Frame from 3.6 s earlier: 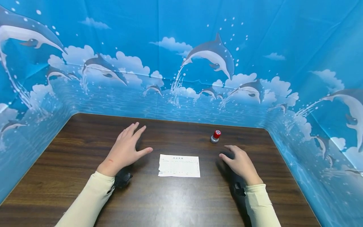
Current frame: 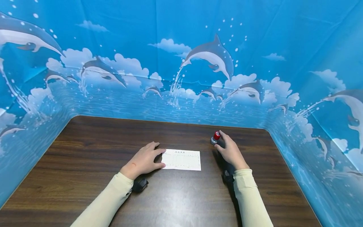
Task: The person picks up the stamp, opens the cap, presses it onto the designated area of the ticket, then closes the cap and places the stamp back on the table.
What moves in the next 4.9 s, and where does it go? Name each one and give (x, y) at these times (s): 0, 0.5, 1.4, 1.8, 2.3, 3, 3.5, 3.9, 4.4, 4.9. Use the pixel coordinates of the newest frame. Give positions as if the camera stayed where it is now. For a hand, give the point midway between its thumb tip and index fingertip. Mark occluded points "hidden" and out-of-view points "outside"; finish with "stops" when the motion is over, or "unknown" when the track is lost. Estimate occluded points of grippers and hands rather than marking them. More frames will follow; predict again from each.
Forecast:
red-handled stamp: (216, 137) (216, 139) (217, 147) (218, 149) (218, 149) (217, 145) (206, 139) (197, 141) (189, 145) (186, 147)
round translucent stamp cap: (214, 141) (213, 143) (214, 152) (215, 154) (215, 154) (211, 147) (199, 139) (189, 141) (180, 145) (177, 147)
right hand: (213, 138) (213, 137) (215, 146) (215, 145) (214, 149) (214, 145) (206, 141) (197, 143) (189, 147) (186, 148)

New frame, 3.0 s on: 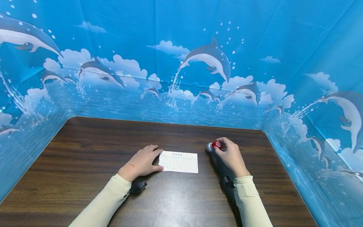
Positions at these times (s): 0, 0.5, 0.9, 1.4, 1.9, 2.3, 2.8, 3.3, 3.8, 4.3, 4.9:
red-handled stamp: (215, 146) (205, 140) (196, 142) (188, 146) (185, 147) stops
round translucent stamp cap: (209, 148) (197, 140) (188, 141) (179, 146) (176, 147) stops
left hand: (159, 159) (165, 149) (171, 145) (172, 147) (173, 148) (173, 149) (173, 147) (173, 148) stops
right hand: (212, 145) (204, 141) (195, 143) (187, 147) (184, 149) (183, 150) (181, 150) (181, 150) (181, 149) (181, 150) (181, 152)

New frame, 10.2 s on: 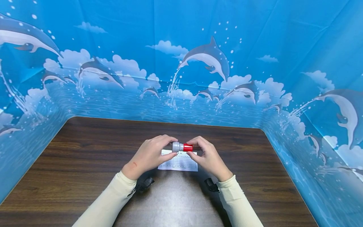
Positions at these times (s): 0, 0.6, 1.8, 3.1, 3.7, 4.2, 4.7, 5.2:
red-handled stamp: (184, 148) (186, 146) (198, 138) (204, 139) (205, 138) (205, 138) (205, 140) (204, 140)
round translucent stamp cap: (175, 147) (174, 145) (154, 138) (144, 142) stops
left hand: (173, 148) (172, 147) (153, 138) (141, 141) (145, 139) (162, 154) stops
right hand: (183, 150) (184, 149) (197, 141) (203, 140) stops

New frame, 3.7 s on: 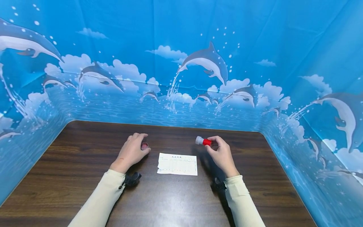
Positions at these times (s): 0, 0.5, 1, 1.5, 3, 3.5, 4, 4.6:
red-handled stamp: (204, 141) (205, 141) (205, 143) (203, 143) (193, 156) stops
left hand: (144, 142) (162, 158) (162, 162) (162, 160) (162, 158) unknown
right hand: (203, 143) (203, 143) (203, 143) (200, 142) (188, 157) stops

